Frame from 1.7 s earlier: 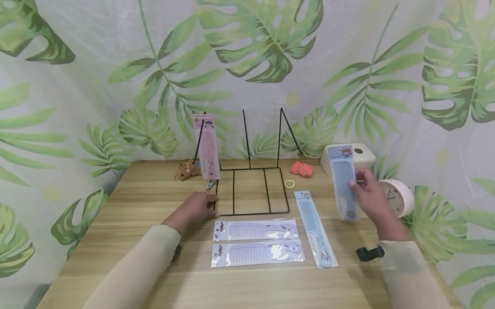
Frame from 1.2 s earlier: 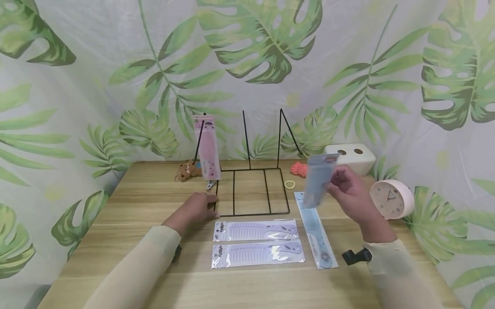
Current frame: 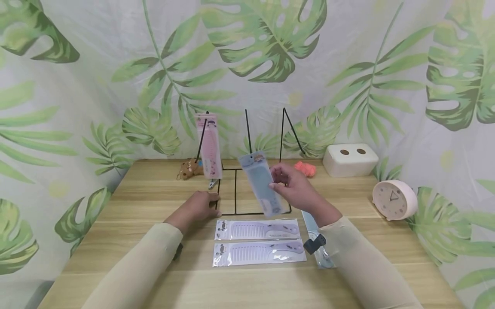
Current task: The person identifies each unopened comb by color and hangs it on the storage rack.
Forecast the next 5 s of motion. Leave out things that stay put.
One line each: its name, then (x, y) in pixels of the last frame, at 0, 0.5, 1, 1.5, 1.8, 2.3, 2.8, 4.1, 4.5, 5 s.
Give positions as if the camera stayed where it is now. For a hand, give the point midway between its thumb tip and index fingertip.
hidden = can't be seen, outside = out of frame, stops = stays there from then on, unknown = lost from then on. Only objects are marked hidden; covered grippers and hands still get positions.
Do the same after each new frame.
blue comb in plastic packet: (261, 184) (259, 176) (254, 153) (250, 149) (248, 147) stops
blue comb in plastic packet: (313, 229) (313, 229) (313, 229) (313, 229) (313, 229) (313, 229) (313, 229) (313, 229) (316, 229) (330, 226)
right hand: (261, 181) (257, 169) (252, 147) (246, 147) (245, 147) (244, 148) (243, 149) (270, 184) (297, 207) (319, 214)

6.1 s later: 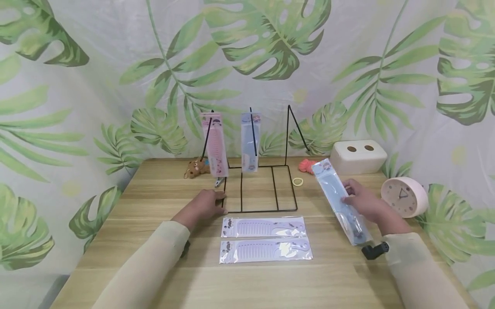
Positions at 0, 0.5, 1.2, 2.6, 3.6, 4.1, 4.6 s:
blue comb in plastic packet: (340, 201) (334, 186) (278, 185) (269, 180) (253, 154) (251, 151) (252, 146)
right hand: (330, 193) (326, 185) (274, 187) (263, 178) (250, 149) stops

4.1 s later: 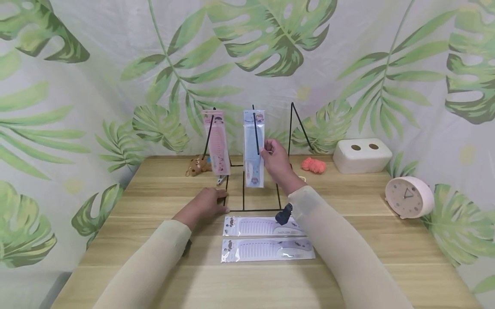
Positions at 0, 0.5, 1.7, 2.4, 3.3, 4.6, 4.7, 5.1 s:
purple comb in plastic packet: (268, 249) (268, 249) (268, 249) (268, 249) (270, 253) (295, 191) (299, 187) (306, 183)
right hand: (251, 146) (252, 145) (256, 146) (257, 231) (268, 250) (290, 200) (294, 197) (300, 192)

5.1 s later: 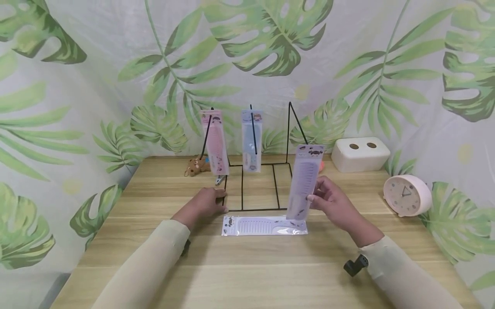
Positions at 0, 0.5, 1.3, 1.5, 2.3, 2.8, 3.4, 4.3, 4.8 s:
purple comb in plastic packet: (304, 182) (304, 181) (295, 149) (293, 146) (287, 142) stops
right hand: (298, 191) (299, 190) (293, 155) (291, 152) (287, 151) (286, 149) (286, 148) (276, 173) (267, 223)

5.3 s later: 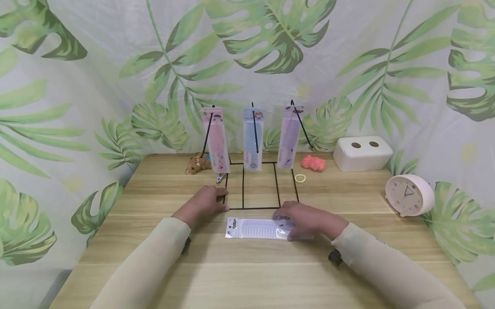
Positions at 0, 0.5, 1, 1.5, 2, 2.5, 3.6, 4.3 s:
purple comb in plastic packet: (269, 228) (272, 234) (289, 189) (304, 180) (302, 174) (295, 154) (291, 142) (290, 139)
right hand: (272, 227) (273, 228) (288, 198) (297, 190) (298, 186) (293, 165) (289, 154) (288, 153)

